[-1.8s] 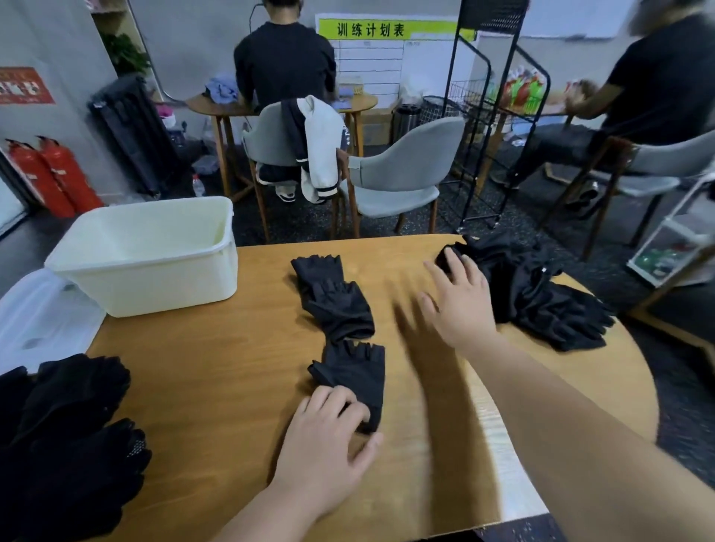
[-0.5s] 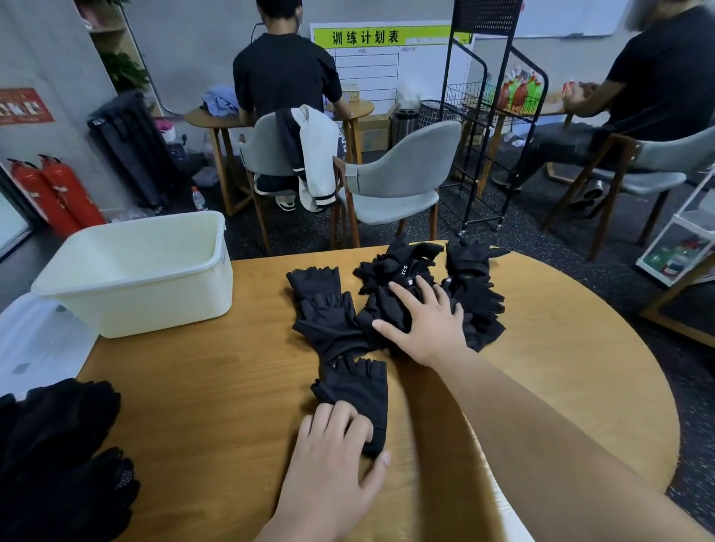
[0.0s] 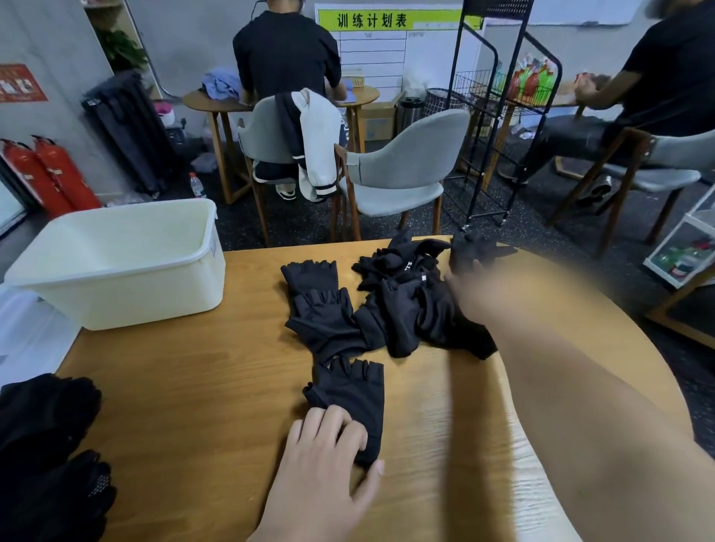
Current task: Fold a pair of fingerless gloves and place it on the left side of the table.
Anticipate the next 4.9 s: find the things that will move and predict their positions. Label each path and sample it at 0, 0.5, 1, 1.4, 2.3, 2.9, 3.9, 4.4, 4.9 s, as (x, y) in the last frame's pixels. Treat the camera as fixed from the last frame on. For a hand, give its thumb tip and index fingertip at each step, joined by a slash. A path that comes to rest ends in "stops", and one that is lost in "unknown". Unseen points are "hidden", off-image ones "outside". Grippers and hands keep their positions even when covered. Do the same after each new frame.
black fingerless glove: (349, 400) (349, 400) (340, 403) (310, 438) (284, 474) (284, 474) (284, 465) (278, 464) (290, 464)
black fingerless glove: (475, 253) (476, 244) (415, 367) (386, 449) (384, 451) (286, 500) (280, 481) (270, 475) (281, 477)
left hand: (379, 469)/(358, 458) (379, 458)/(359, 453) (372, 477)/(357, 454) (339, 536)/(330, 483) outside/(290, 498) outside/(293, 502) outside/(273, 494) outside/(286, 506) outside/(262, 480)
right hand: (451, 275)/(465, 277) (483, 254)/(501, 236) (392, 447)/(401, 413) (385, 501)/(385, 490) (394, 478)/(434, 471) (336, 414)/(325, 385) (308, 526)/(295, 490) (281, 438)/(280, 398) (268, 459)/(277, 402)

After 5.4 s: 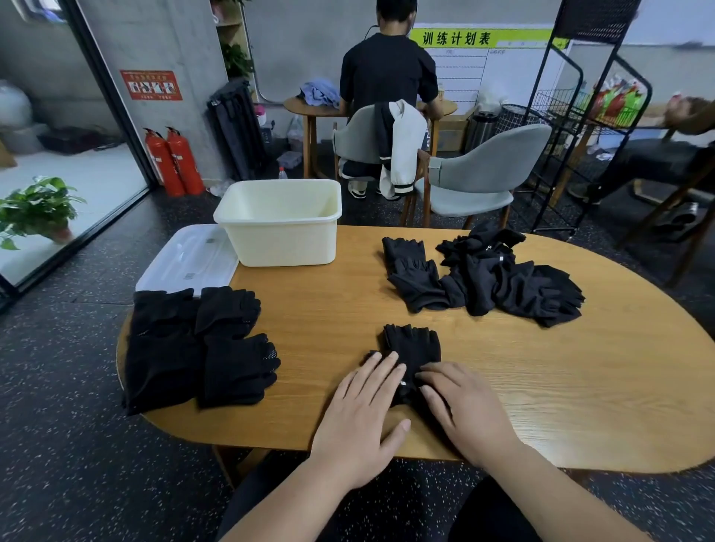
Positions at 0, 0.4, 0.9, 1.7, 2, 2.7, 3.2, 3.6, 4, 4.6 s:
black fingerless glove: (406, 362) (403, 366) (407, 378) (406, 383) (405, 383) (398, 377) (398, 373) (391, 372) (384, 373) (335, 346)
black fingerless glove: (410, 358) (407, 363) (409, 375) (407, 378) (406, 379) (399, 374) (399, 370) (392, 368) (385, 369) (336, 342)
left hand: (409, 414)/(401, 361) (403, 409)/(401, 372) (390, 395)/(387, 381) (398, 374)/(388, 357) (388, 374)/(387, 357) (394, 398)/(397, 366) (401, 414)/(394, 360) (397, 419)/(394, 380) (381, 397)/(379, 365) (331, 392)/(330, 363)
right hand: (426, 385)/(419, 373) (430, 410)/(421, 383) (423, 412)/(428, 370) (425, 373)/(440, 384) (426, 370)/(441, 386) (413, 381)/(405, 351) (406, 379)/(405, 343) (411, 375)/(408, 348) (405, 390)/(397, 367) (356, 368)/(345, 335)

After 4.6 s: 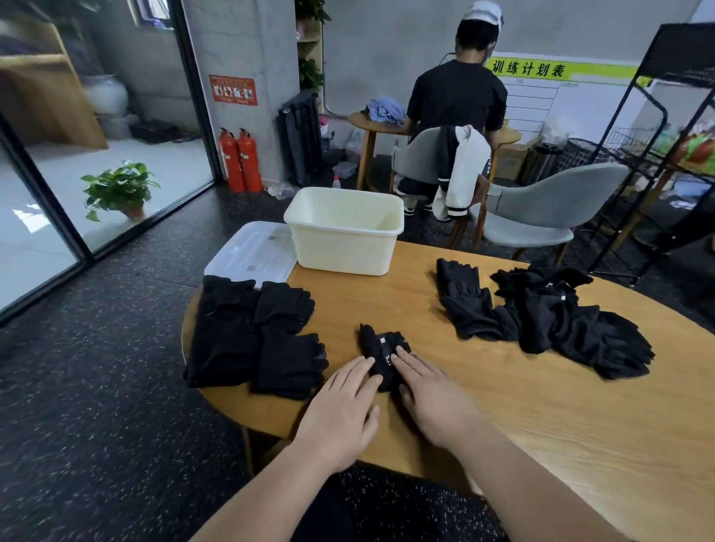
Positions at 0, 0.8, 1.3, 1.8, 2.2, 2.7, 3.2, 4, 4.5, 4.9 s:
black fingerless glove: (382, 358) (340, 314) stops
black fingerless glove: (383, 354) (341, 311) stops
black fingerless glove: (470, 315) (470, 315) (470, 315) (471, 305) (479, 320) (466, 345) (470, 342) (470, 342) (460, 350) (441, 343)
black fingerless glove: hidden hidden hidden (536, 323) (536, 323) (536, 323) (536, 323) (505, 360) (498, 375) (520, 374)
left hand: (377, 402)/(377, 374) (379, 402)/(374, 362) (381, 403)/(374, 364) (384, 403)/(376, 365) (384, 402)/(377, 368) (394, 402)/(390, 369) (463, 404)/(456, 365) (452, 401)/(445, 368) (457, 409)/(456, 369) (453, 400)/(443, 362)
right hand: (401, 384)/(394, 349) (345, 327)/(344, 307) (355, 324)/(347, 299) (430, 331)/(435, 308) (450, 357)/(459, 333) (456, 385)/(453, 362) (519, 361)/(534, 338) (518, 383)/(528, 377) (514, 400)/(515, 385) (518, 394)/(527, 387)

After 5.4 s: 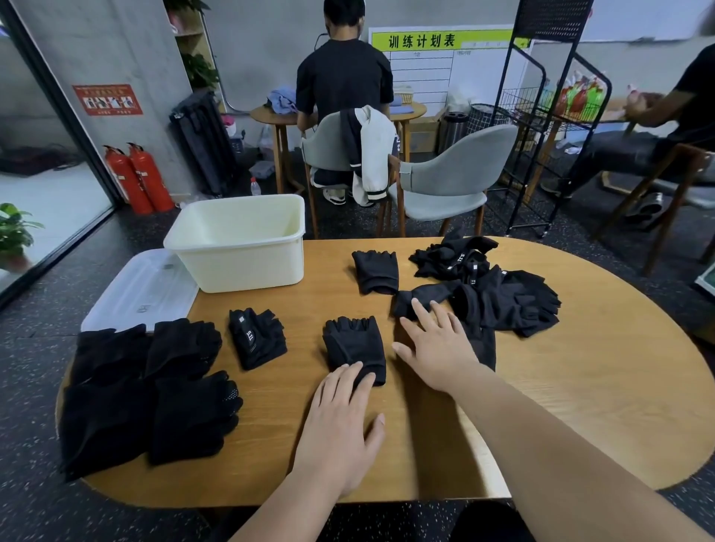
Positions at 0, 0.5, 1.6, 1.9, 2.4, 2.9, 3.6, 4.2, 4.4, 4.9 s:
black fingerless glove: (355, 349) (355, 349) (355, 349) (355, 349) (355, 349) (355, 349) (346, 384) (348, 383) (347, 383) (339, 385)
black fingerless glove: (420, 301) (415, 328) (411, 368) (418, 370) (419, 385) (418, 391) (361, 374) (357, 374) (357, 373) (348, 376)
left hand: (382, 406)/(372, 365) (380, 408)/(372, 369) (377, 409)/(370, 371) (375, 411)/(370, 380) (356, 432)/(351, 406) (347, 437)/(339, 399) (349, 444)/(346, 412) (349, 444)/(339, 398) (353, 447)/(348, 408) (347, 442)/(337, 410)
right hand: (396, 339)/(404, 318) (436, 342)/(436, 338) (442, 374)/(449, 359) (452, 386)/(461, 371) (450, 385)/(459, 372) (438, 401)/(460, 374) (376, 409)/(371, 387) (377, 424)/(364, 403) (369, 394)/(363, 385) (333, 381)/(327, 352)

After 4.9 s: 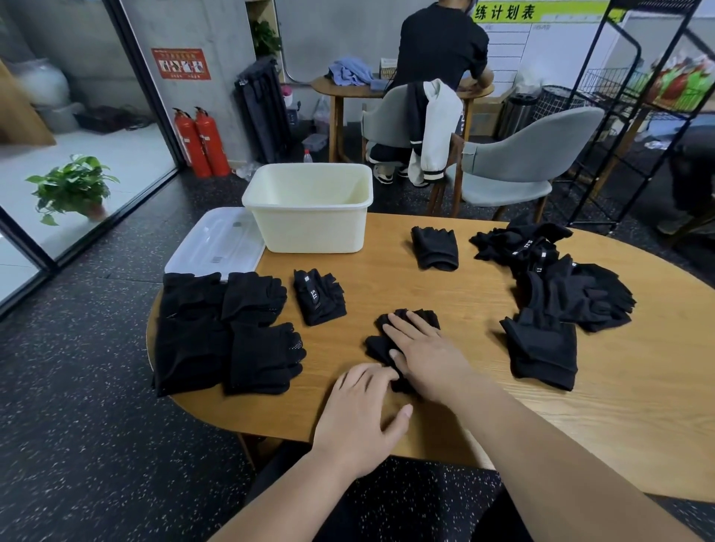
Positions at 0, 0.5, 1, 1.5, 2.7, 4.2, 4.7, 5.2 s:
black fingerless glove: (398, 351) (405, 362) (421, 375) (420, 372) (432, 389) (418, 372) (408, 363) (371, 322)
black fingerless glove: (407, 344) (413, 353) (422, 364) (419, 363) (429, 379) (418, 366) (408, 357) (372, 319)
left hand: (406, 402)/(396, 373) (401, 401)/(391, 361) (402, 391)/(406, 367) (412, 403)/(400, 359) (410, 379)/(405, 360) (417, 402)/(411, 364) (388, 356)/(393, 326) (330, 319)/(325, 291)
right hand: (392, 346)/(386, 320) (396, 356)/(395, 322) (445, 388)/(432, 372) (439, 408)/(433, 384) (446, 382)/(455, 366) (435, 391)/(428, 367) (419, 386)/(412, 360) (377, 343)/(379, 314)

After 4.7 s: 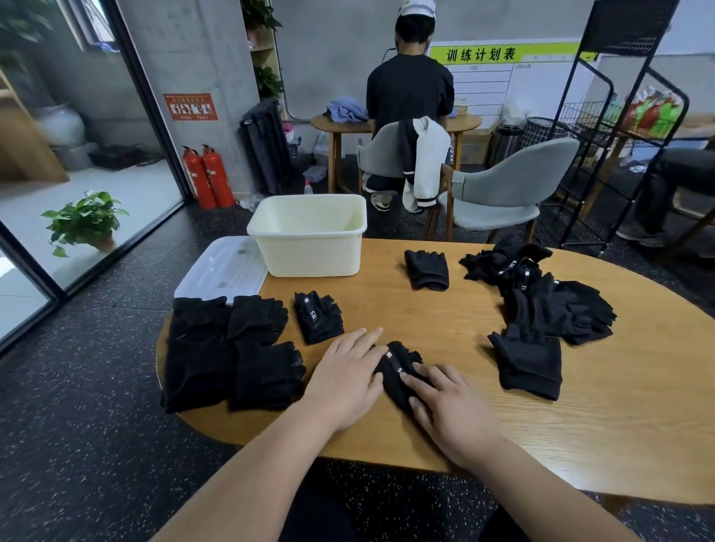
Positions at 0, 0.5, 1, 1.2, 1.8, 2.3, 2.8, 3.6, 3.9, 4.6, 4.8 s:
black fingerless glove: (318, 318) (313, 305) (299, 295) stops
black fingerless glove: (317, 315) (312, 302) (297, 293) stops
black fingerless glove: (400, 375) (367, 340) (347, 320) (343, 311) (334, 298) stops
black fingerless glove: (528, 362) (528, 362) (528, 362) (528, 362) (528, 362) (528, 362) (528, 362) (479, 346) (457, 344) (443, 340) (443, 340)
black fingerless glove: (401, 371) (367, 336) (345, 316) (341, 307) (332, 296) stops
left hand: (381, 368)/(386, 341) (327, 336)/(323, 311) (305, 320)/(304, 299) (303, 321)/(301, 302) (302, 322)/(301, 296) (320, 329)/(315, 296) (405, 371)/(400, 332) (448, 394)/(443, 353) (456, 385)/(450, 348) (455, 379)/(448, 353) (453, 379)/(445, 354)
right hand: (411, 396)/(405, 374) (372, 357)/(374, 331) (339, 336)/(348, 311) (333, 328)/(344, 302) (325, 318)/(333, 289) (342, 323)/(348, 290) (429, 357)/(438, 321) (481, 377)/(484, 351) (473, 372)/(471, 357) (501, 336)/(517, 324) (493, 336)/(515, 317)

